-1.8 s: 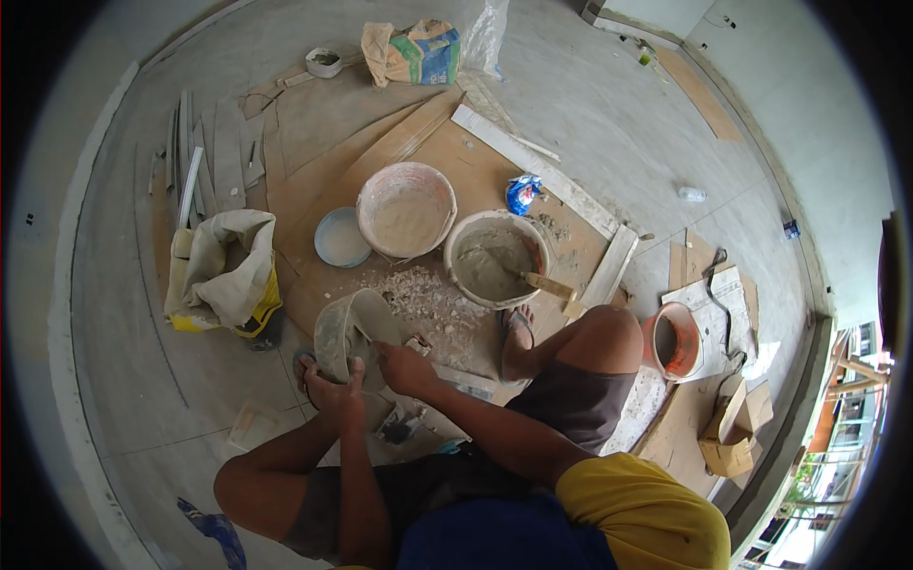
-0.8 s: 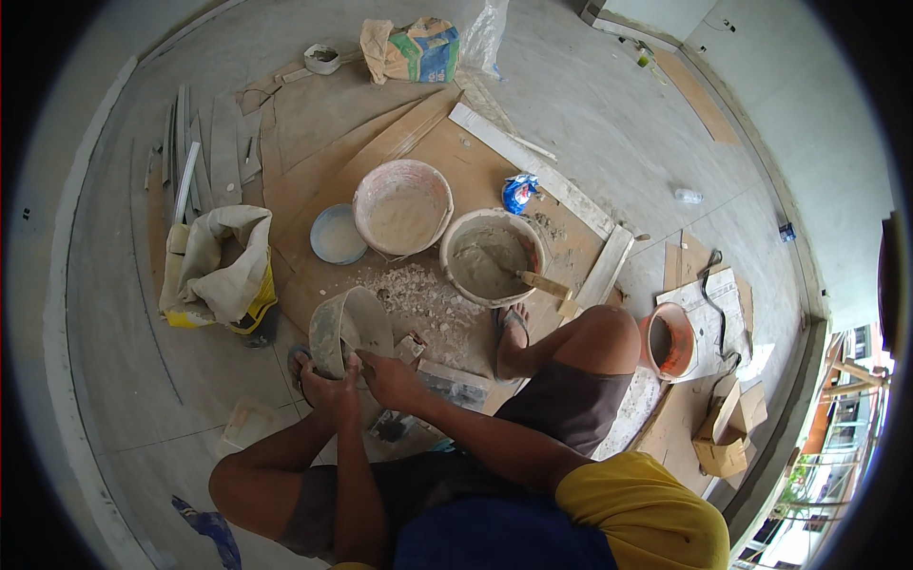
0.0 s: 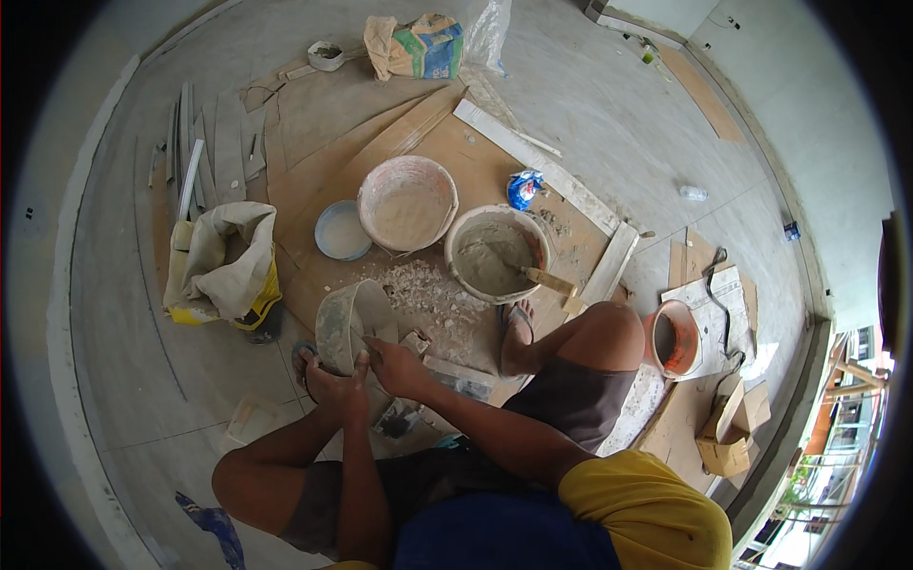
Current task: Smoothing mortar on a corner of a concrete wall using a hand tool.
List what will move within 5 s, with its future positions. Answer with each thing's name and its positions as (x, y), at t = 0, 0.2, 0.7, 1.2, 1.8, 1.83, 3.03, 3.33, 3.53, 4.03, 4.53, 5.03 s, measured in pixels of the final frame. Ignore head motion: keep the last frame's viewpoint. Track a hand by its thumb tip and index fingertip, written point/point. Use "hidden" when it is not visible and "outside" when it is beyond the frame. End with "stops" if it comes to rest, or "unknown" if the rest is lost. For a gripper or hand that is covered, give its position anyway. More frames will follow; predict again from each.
mortar-stained plastic mixing tub: (355, 325) (357, 328) (346, 328) (349, 329) (357, 325) (362, 329) (350, 330) (348, 333) (349, 344) (354, 340) (349, 338) (355, 345)
small putty knife: (362, 338) (370, 336) (359, 334) (362, 341) (373, 321) (375, 324) (375, 349) (382, 325) (395, 322) (362, 397) (388, 372) (399, 342)
left hand: (361, 359)/(314, 357) (361, 355)/(315, 356) (349, 360)/(309, 358) (364, 358)/(315, 359) (357, 360)/(316, 359) (360, 363)/(318, 359) (351, 376)/(312, 349) (348, 374)/(307, 349) (338, 380)/(303, 350) (339, 378)/(306, 349) (356, 366)/(315, 348) (352, 365)/(316, 347)
right hand: (374, 358)/(372, 342) (380, 355)/(379, 340) (372, 355)/(368, 340) (372, 355)/(368, 337) (383, 345)/(378, 325) (382, 348)/(378, 328) (378, 364)/(384, 349) (389, 348)/(398, 340) (396, 335)/(405, 328) (367, 401)/(374, 425) (392, 384)/(397, 371) (403, 356)/(411, 348)

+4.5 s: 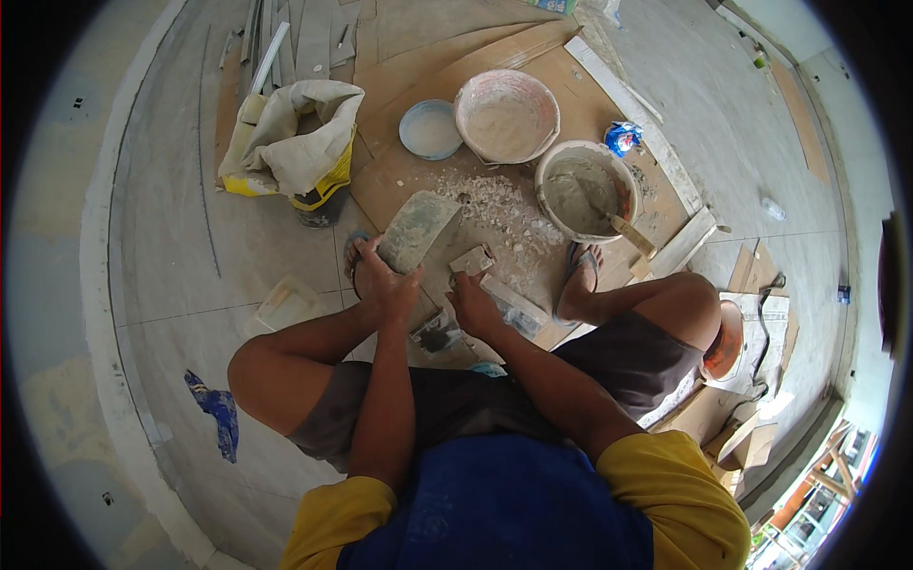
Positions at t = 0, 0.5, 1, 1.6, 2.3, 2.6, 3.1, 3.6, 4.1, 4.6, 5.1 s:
mortar-stained plastic mixing tub: (419, 234) (424, 243) (427, 250) (425, 237) (425, 234) (446, 238) (482, 218) hidden hidden hidden hidden
small putty knife: (448, 281) (468, 251) (420, 297) (444, 284) (459, 274) (472, 270) (494, 263) (514, 257) (504, 244) (520, 257) (502, 252)
left hand: (419, 265)/(381, 236) (415, 263)/(382, 236) (403, 261)/(372, 232) (422, 262)/(386, 235) (426, 270)/(420, 236) (438, 268)/(427, 240) (469, 236)/(465, 205) unknown
right hand: (449, 294)/(457, 282) (469, 267)/(479, 261) (425, 319)/(429, 330) (457, 299)/(467, 292) (459, 286)/(469, 278) (436, 291)/(446, 276) (454, 282)/(464, 272) (485, 264)/(496, 254) (463, 221)/(477, 209) (487, 279)/(487, 270) (480, 280)/(484, 269)

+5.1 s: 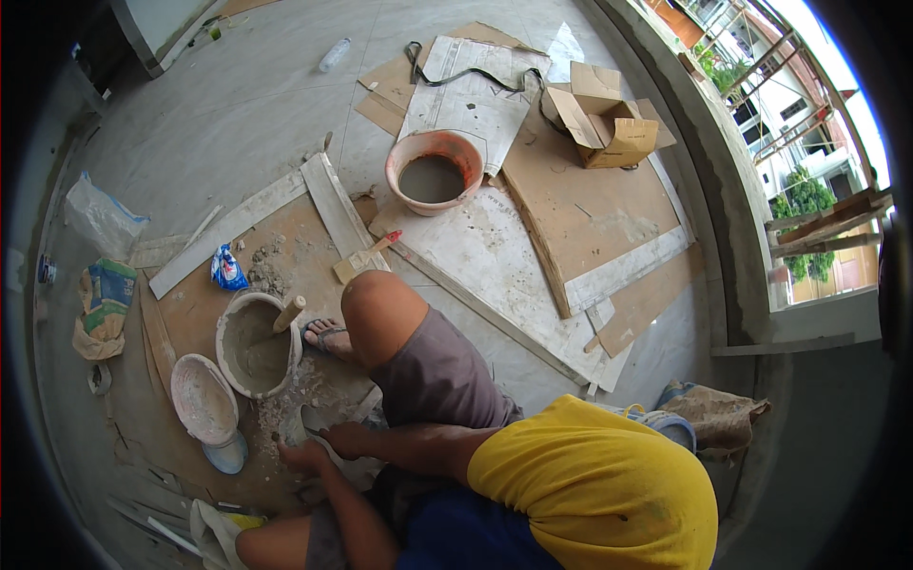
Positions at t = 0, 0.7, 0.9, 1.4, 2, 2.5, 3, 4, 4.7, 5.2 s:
mortar-stained plastic mixing tub: hidden (298, 450) (297, 449) (292, 472) (273, 485) (275, 484) (295, 469) (304, 455) stops
small putty knife: (314, 425) (307, 431) (305, 433) (300, 437) (319, 488) (302, 468) (292, 461) stops
right hand: (337, 449)/(330, 440) (338, 452)/(321, 444) (343, 449)/(325, 443) (312, 436)/(311, 422) (328, 482)/(344, 480) (319, 466)/(313, 452) (312, 461)/(306, 448) (314, 465)/(303, 457) stops

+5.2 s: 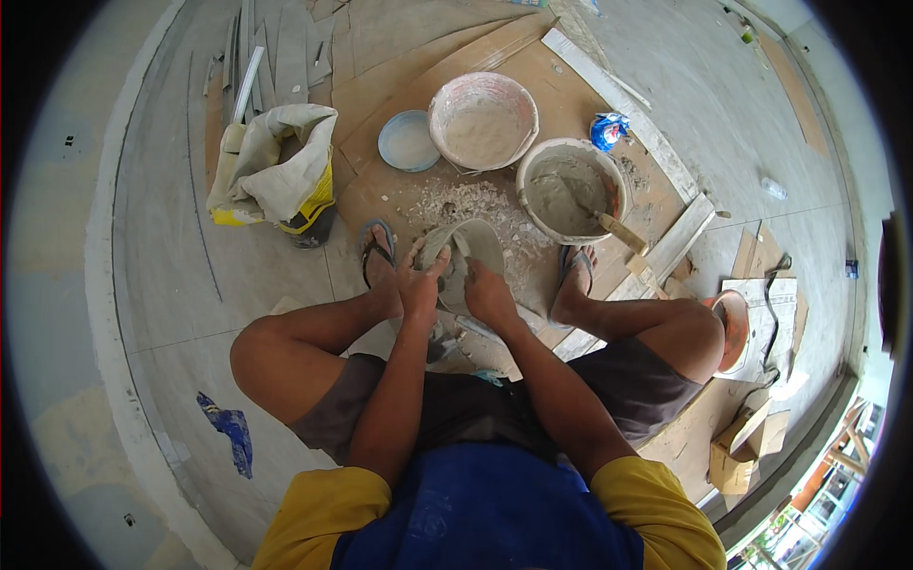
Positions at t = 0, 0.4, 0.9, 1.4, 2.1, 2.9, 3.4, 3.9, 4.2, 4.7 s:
mortar-stained plastic mixing tub: (459, 264) (451, 265) (453, 260) (455, 262) (456, 265) (442, 254) (439, 244) (443, 239) (450, 229) hidden
small putty knife: (462, 248) (452, 251) (468, 255) (457, 251) (465, 252) (481, 273) (468, 281) (463, 265) (474, 270) (479, 277)
left hand: (438, 250)/(422, 243) (438, 259)/(417, 242) (434, 264)/(424, 243) (443, 258)/(420, 243) (449, 259)/(429, 245) (461, 277)/(453, 249) (454, 266)/(425, 243) (461, 268)/(440, 240) (463, 255)/(449, 230) unknown
right hand: (465, 280)/(464, 263) (463, 280)/(463, 262) (467, 278)/(467, 262) (463, 277)/(464, 260) (468, 278)/(467, 262) (488, 275)/(498, 264) (471, 300)/(477, 283) (467, 293)/(474, 277) (474, 297)/(478, 292) (512, 246)/(526, 233)

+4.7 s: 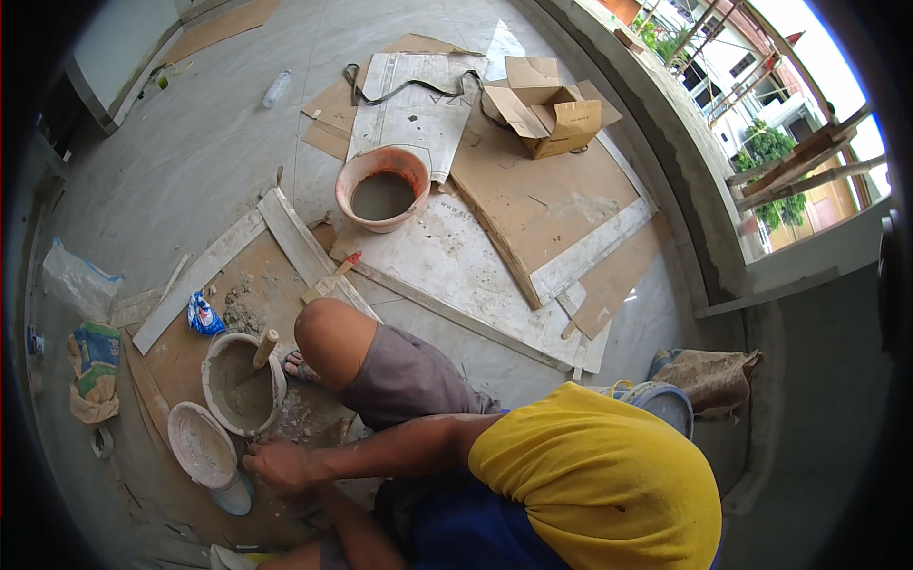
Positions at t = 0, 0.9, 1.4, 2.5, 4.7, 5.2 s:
right hand: (270, 478)/(261, 463) (252, 411)/(246, 389) (245, 409)/(241, 384) (271, 368)/(266, 357) (712, 401)/(709, 412) (811, 285)/(808, 304)

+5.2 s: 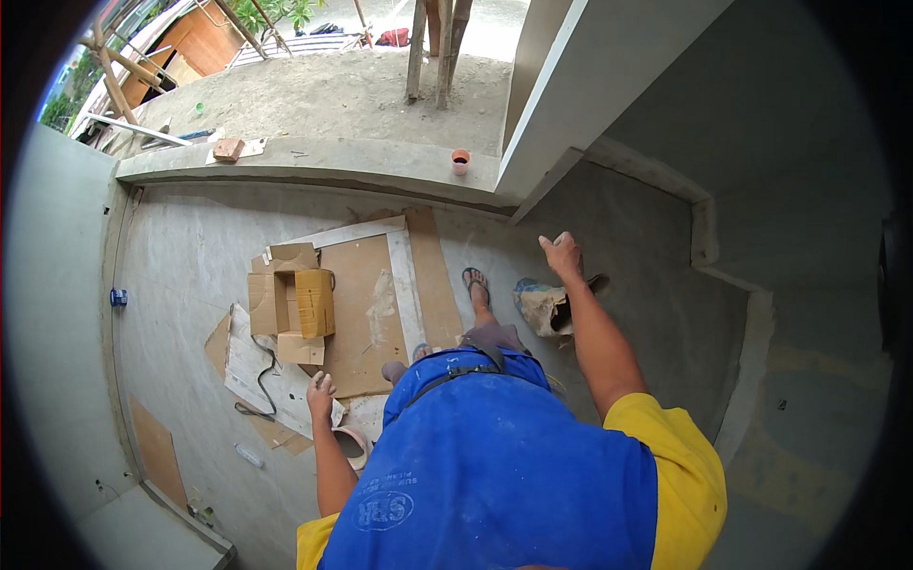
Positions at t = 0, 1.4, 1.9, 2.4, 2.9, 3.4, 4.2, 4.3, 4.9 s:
long gray straightedge strip: (546, 185) (547, 179) (546, 182) (545, 180) (546, 181) (545, 182) (548, 186) (550, 186) (569, 200)
left hand: (328, 376)/(323, 373) (404, 406)/(398, 405) (378, 368)/(370, 368) (390, 393)/(384, 394) (385, 380)/(378, 381) (383, 377)/(375, 377) (386, 369)/(378, 370) stops
right hand: (540, 239)/(556, 243) (560, 157)/(576, 158) (558, 159)/(578, 163) (560, 155)/(580, 161) (560, 157)/(581, 161) (554, 156)/(574, 155) (562, 167)/(573, 158) (563, 172)/(576, 162) (595, 193)/(600, 186)

